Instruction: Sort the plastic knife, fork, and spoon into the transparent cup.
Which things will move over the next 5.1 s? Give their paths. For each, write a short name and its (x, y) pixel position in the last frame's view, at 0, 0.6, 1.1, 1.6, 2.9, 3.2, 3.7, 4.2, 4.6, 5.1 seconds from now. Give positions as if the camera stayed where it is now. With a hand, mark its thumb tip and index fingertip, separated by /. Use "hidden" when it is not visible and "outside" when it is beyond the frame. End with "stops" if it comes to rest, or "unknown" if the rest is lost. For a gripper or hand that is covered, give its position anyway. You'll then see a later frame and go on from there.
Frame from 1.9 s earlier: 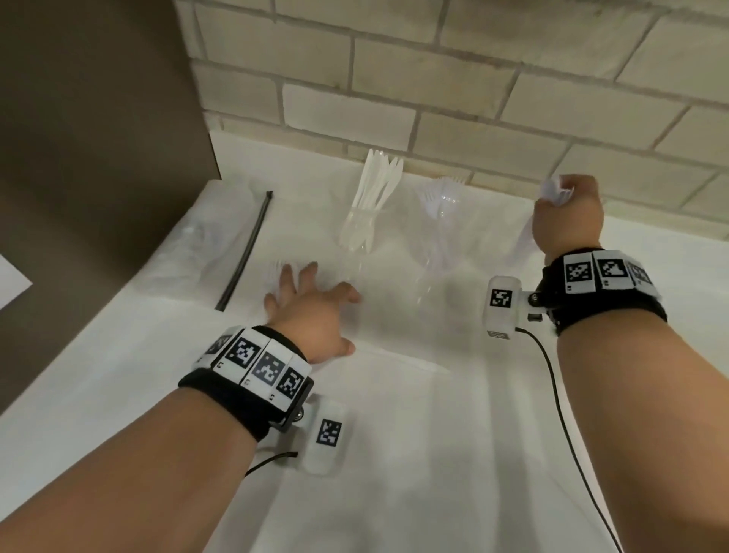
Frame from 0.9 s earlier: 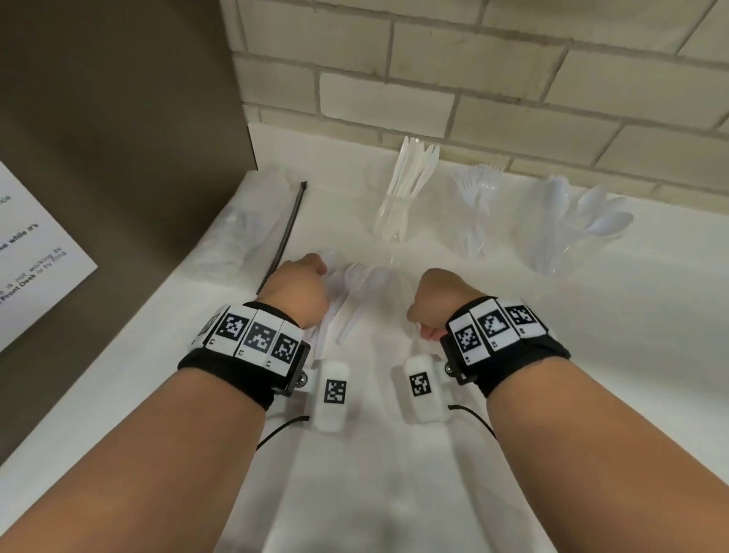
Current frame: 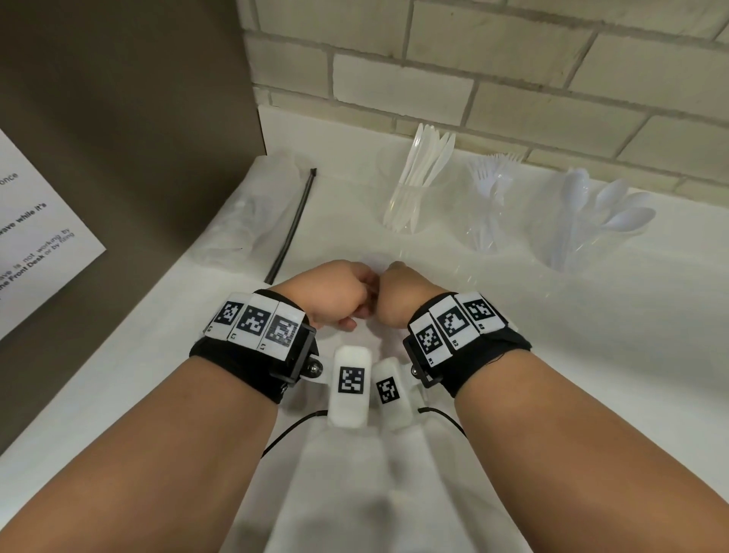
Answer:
small bunch of white plastic cutlery: (374, 274) (414, 227) (444, 141) (433, 162) (336, 209) (336, 235) (357, 238) (354, 248) (339, 245) (351, 242)
pair of white plastic knives: hidden hidden hidden hidden hidden hidden (387, 227) (399, 228) (473, 101) hidden
left hand: (364, 301)/(385, 295) (349, 264)/(356, 274) (410, 302)/(426, 313) (363, 226)/(409, 252) (380, 205)/(382, 229) (385, 229)/(364, 257) (381, 213)/(380, 260) (377, 221)/(383, 260) (360, 213)/(361, 248) (376, 226)/(383, 245)
right hand: (376, 311)/(394, 280) (398, 237)/(397, 222) (413, 180)/(420, 118) (395, 201)/(392, 176) (328, 311)/(337, 303) (366, 202)/(384, 167) (407, 173)/(398, 166) (418, 174)/(414, 186) (485, 68)/(485, 72) (432, 130)/(433, 133)

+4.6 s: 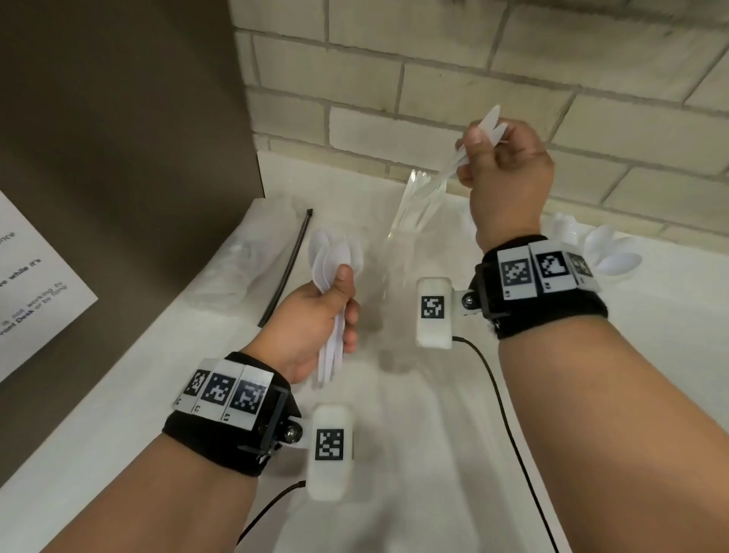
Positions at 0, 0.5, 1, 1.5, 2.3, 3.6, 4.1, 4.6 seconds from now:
small bunch of white plastic cutlery: (333, 296) (345, 293) (352, 307) (359, 310) (376, 312) (403, 306) (437, 345) (654, 218)
white plastic forks: hidden hidden (424, 260) (415, 257) (449, 231) (492, 252) hidden hidden
left hand: (353, 264)/(354, 298) (369, 277)/(376, 294) (385, 282)/(388, 316) (402, 302)/(394, 309) (399, 309)/(394, 325) (420, 298)/(429, 320) (469, 324)/(460, 369) (370, 283)/(360, 273)
right hand: (472, 130)/(472, 135) (424, 182)/(425, 184) (450, 209)/(452, 225) (373, 261)/(385, 252) (453, 218)/(455, 215) (489, 213)/(487, 205) (443, 286)/(437, 292) (721, 177)/(698, 170)

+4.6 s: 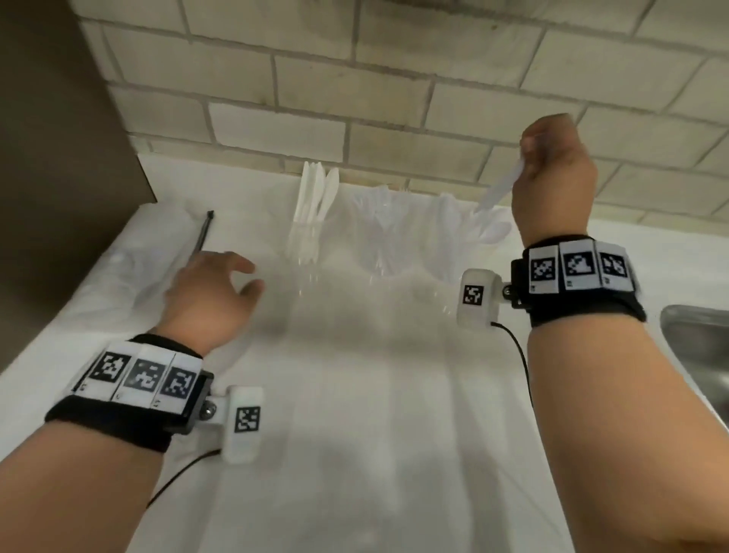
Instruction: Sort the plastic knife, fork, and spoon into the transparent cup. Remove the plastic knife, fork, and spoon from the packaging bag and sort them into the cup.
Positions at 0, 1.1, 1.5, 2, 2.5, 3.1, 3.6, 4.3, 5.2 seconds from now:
translucent bag with black zipper: (137, 265) (186, 280) (205, 336) (242, 326) (279, 317) (296, 317) (285, 320) (285, 278) (275, 337)
left hand: (265, 277)/(256, 268) (178, 340)/(166, 330) (158, 338)/(173, 337) (212, 308)/(217, 299) (274, 284)/(276, 291) (267, 314)/(270, 300) (267, 292)/(272, 296) (229, 256)/(249, 241) (267, 310)/(270, 243)
right hand: (540, 148)/(526, 144) (268, 305)/(269, 280) (246, 313)/(255, 305) (298, 305)/(299, 303) (327, 299)/(319, 294) (356, 265)/(345, 249) (292, 298)/(299, 321) (321, 311)/(321, 279) (294, 316)/(268, 301)

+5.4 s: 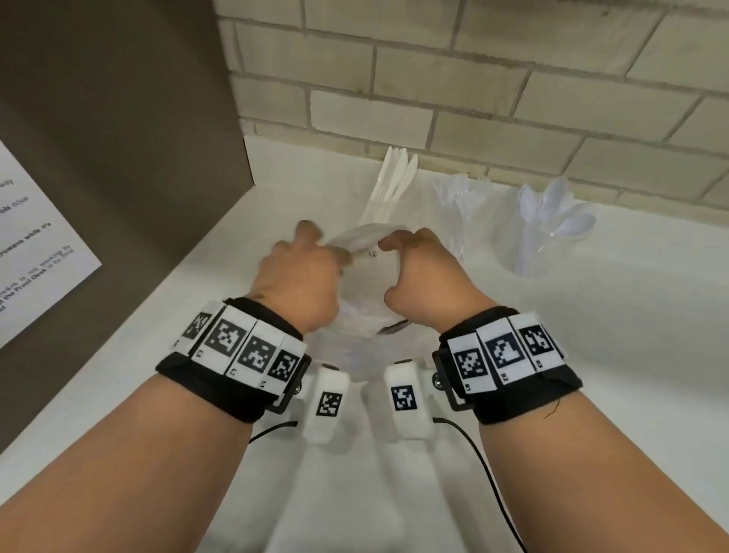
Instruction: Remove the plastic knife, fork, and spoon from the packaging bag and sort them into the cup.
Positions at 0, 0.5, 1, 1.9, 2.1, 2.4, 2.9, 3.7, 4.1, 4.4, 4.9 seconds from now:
translucent bag with black zipper: (364, 296) (368, 310) (349, 344) (357, 338) (357, 332) (357, 334) (356, 337) (347, 343) (345, 344) (345, 349) (341, 353)
large bunch of white plastic cutlery: hidden hidden (339, 343) (353, 327) (346, 320) (352, 327) (349, 319) (344, 322) (353, 319) (356, 314) (356, 304)
left hand: (329, 294)/(353, 269) (326, 300)/(354, 292) (330, 381)/(323, 321) (348, 351)/(344, 296) (349, 349)/(332, 289) (352, 355)/(342, 301) (362, 347)/(351, 313) (355, 352)/(341, 299) (355, 350)/(343, 296) (324, 330)/(320, 284) (317, 319)/(328, 293)
right hand: (392, 284)/(378, 236) (370, 314)/(352, 304) (361, 352)/(354, 325) (372, 339)/(368, 307) (379, 339)/(364, 334) (361, 343)/(370, 308) (364, 345)/(370, 321) (355, 352)/(357, 330) (358, 353)/(355, 340) (359, 344)/(366, 339) (342, 344)/(347, 327)

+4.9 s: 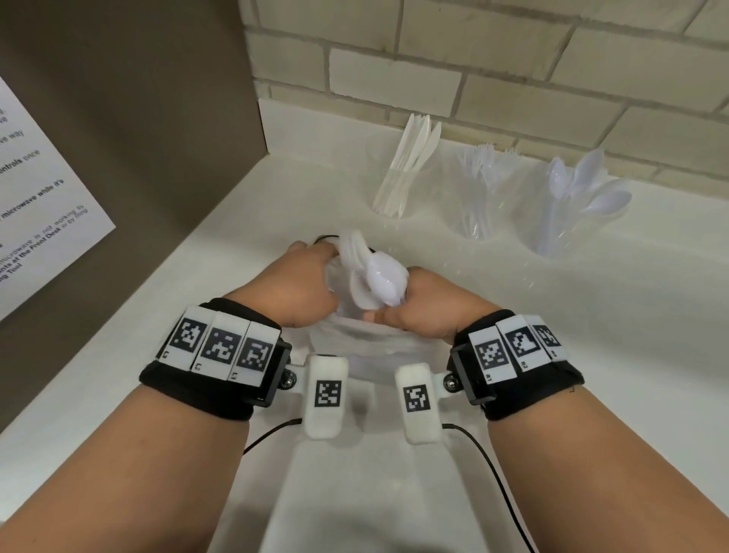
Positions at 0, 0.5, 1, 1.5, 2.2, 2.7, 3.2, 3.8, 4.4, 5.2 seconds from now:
translucent bag with black zipper: (359, 325) (372, 300) (393, 281) stops
large bunch of white plastic cutlery: (374, 277) (459, 177) (421, 121) (419, 174) (354, 221) (351, 200) (334, 221) (353, 246) (348, 253) (361, 261)
bunch of white plastic knives: hidden hidden hidden hidden hidden hidden hidden hidden (427, 195) (417, 174)
left hand: (333, 290)/(344, 265) (330, 273)/(346, 255) (372, 201)/(418, 203) (362, 208)/(403, 194) (403, 211)/(405, 223) (414, 221)/(411, 245) (376, 194)/(369, 235) (388, 237)/(389, 256) (384, 245)/(383, 257) (389, 253)/(388, 240)
right hand: (358, 316)/(363, 300) (422, 177)/(425, 177) (364, 137)/(377, 132) (351, 199)/(368, 178) (323, 290)/(319, 271) (328, 311)/(359, 295) (382, 155)/(375, 145) (379, 159)/(382, 159) (367, 154)/(384, 185) (381, 176)/(396, 201)

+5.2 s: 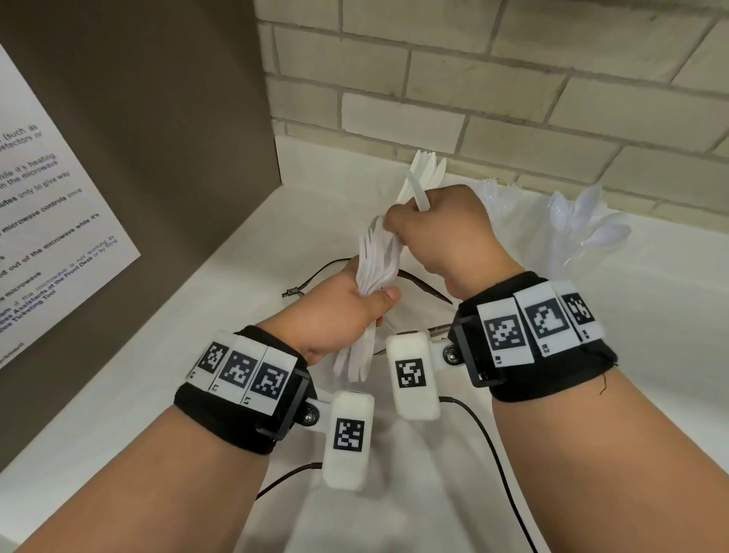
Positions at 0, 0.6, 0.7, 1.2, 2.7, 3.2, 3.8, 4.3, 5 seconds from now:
large bunch of white plastic cutlery: (370, 291) (376, 294) (374, 294) (372, 292) (357, 273) (353, 271) (364, 292) (351, 275) (344, 263)
bunch of white plastic knives: (424, 211) (438, 222) (435, 219) (432, 224) (408, 220) (409, 221) (424, 213) (497, 149) (447, 165)
left hand: (396, 283)/(396, 271) (402, 290)/(398, 288) (402, 287)/(402, 278) (402, 288)/(399, 286) (378, 256)/(397, 259) (378, 256)/(392, 272) (394, 284)/(400, 295) (377, 256)/(387, 273) (371, 241)/(378, 244)
right hand: (389, 212)/(404, 236) (403, 205)/(413, 223) (401, 201)/(415, 221) (406, 187)/(409, 203) (372, 239)/(384, 249) (395, 222)/(397, 233) (380, 207)/(393, 211) (499, 108)/(473, 117) (411, 165)/(403, 163)

